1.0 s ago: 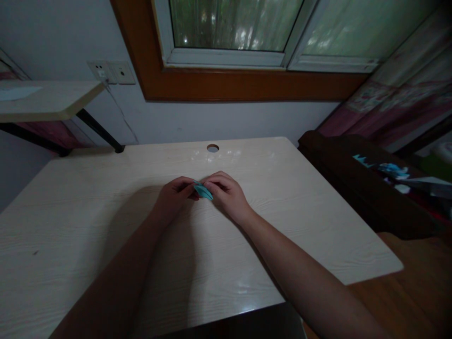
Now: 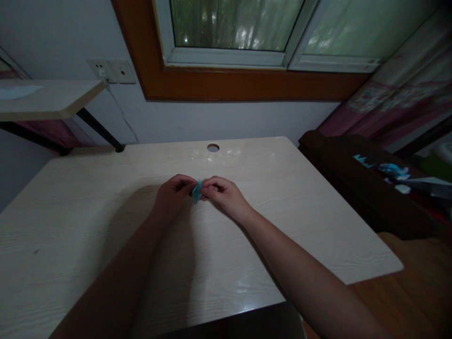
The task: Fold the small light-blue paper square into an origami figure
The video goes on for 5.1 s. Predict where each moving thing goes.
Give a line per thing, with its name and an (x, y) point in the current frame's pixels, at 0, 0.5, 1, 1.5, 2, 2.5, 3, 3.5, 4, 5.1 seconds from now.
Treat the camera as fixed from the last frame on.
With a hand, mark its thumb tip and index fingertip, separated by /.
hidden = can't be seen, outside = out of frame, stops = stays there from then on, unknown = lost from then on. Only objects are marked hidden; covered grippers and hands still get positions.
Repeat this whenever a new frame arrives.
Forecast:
left hand: (196, 184)/(195, 185) (198, 185)/(198, 189) (200, 187)/(199, 190) (201, 189)/(200, 191) (199, 185)/(198, 187) (199, 184)/(197, 185) (198, 186)/(200, 180) (198, 185)/(195, 186) (196, 184)/(194, 184) (202, 192)/(201, 187)

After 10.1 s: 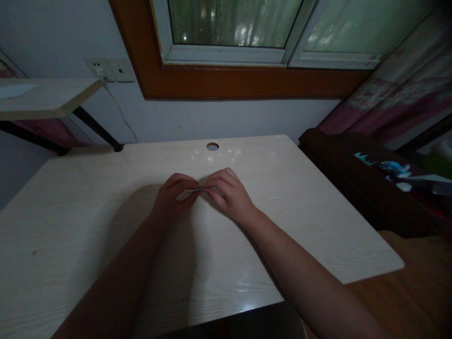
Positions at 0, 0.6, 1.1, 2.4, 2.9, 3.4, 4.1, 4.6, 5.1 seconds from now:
right hand: (207, 191)/(204, 189) (207, 192)/(203, 190) (208, 193)/(205, 191) (204, 188)/(205, 179) (205, 189)/(208, 179) (207, 185)/(207, 183) (207, 187)/(204, 178) (206, 191)/(202, 180) (204, 193)/(204, 189)

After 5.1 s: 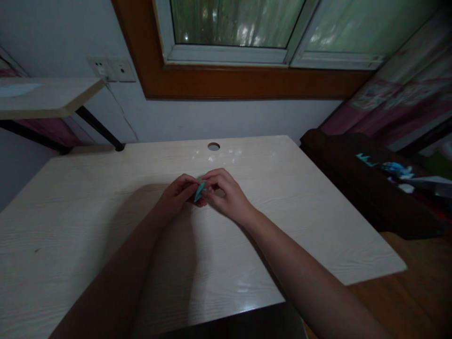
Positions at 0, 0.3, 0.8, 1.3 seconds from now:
left hand: (198, 186)/(198, 186) (197, 185)/(197, 184) (200, 189)/(202, 188) (203, 198)/(201, 188)

